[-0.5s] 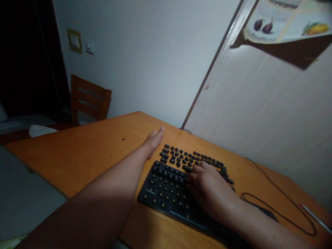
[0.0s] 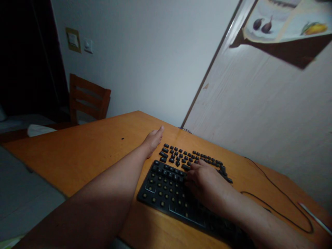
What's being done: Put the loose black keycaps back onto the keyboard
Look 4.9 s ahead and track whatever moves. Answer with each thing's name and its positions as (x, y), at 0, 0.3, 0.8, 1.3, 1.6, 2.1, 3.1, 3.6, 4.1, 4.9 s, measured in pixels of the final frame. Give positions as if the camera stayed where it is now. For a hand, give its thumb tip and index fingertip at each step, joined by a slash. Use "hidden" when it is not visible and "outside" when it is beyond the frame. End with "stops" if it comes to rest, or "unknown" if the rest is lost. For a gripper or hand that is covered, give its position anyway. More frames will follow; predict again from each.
small black keycap: (194, 152) (194, 152) (194, 152) (194, 152) (194, 152) (194, 153) (198, 153) (194, 183) stops
right hand: (190, 181)/(192, 190) (188, 183)/(189, 189) (198, 191)/(192, 194) (205, 163)/(200, 163) (201, 152)/(200, 151) (195, 153)/(194, 152) (199, 156)/(198, 157) (198, 186)/(195, 183) (197, 186)/(196, 186) (194, 185)/(195, 188)

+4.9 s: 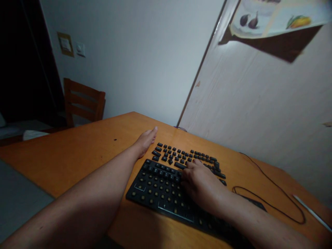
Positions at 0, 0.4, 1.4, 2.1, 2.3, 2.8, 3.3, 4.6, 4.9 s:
right hand: (185, 182)/(186, 185) (187, 185)/(186, 184) (187, 185)/(189, 186) (192, 184)/(189, 189) (193, 188)/(187, 191) (198, 163)/(193, 163) (193, 151)/(195, 150) (193, 150)/(193, 151) (191, 150)/(192, 152)

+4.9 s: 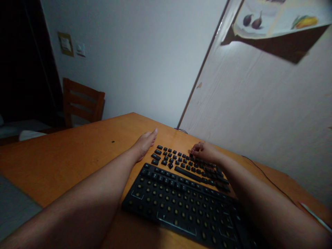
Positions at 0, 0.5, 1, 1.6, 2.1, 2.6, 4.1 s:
small black keycap: (190, 152) (191, 153) (191, 153) (191, 187) (190, 189) stops
right hand: (192, 153)/(193, 155) (192, 152)/(193, 155) (192, 156)/(192, 156) (195, 192)/(195, 190) (194, 192)/(193, 192) (194, 193)/(197, 200) (201, 154)/(202, 153)

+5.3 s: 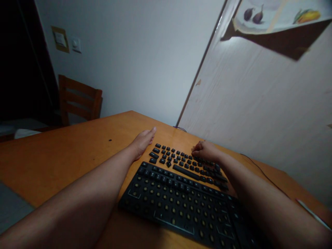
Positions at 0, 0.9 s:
small black keycap: (193, 151) (194, 192)
right hand: (194, 154)/(196, 156) (198, 193)/(196, 192)

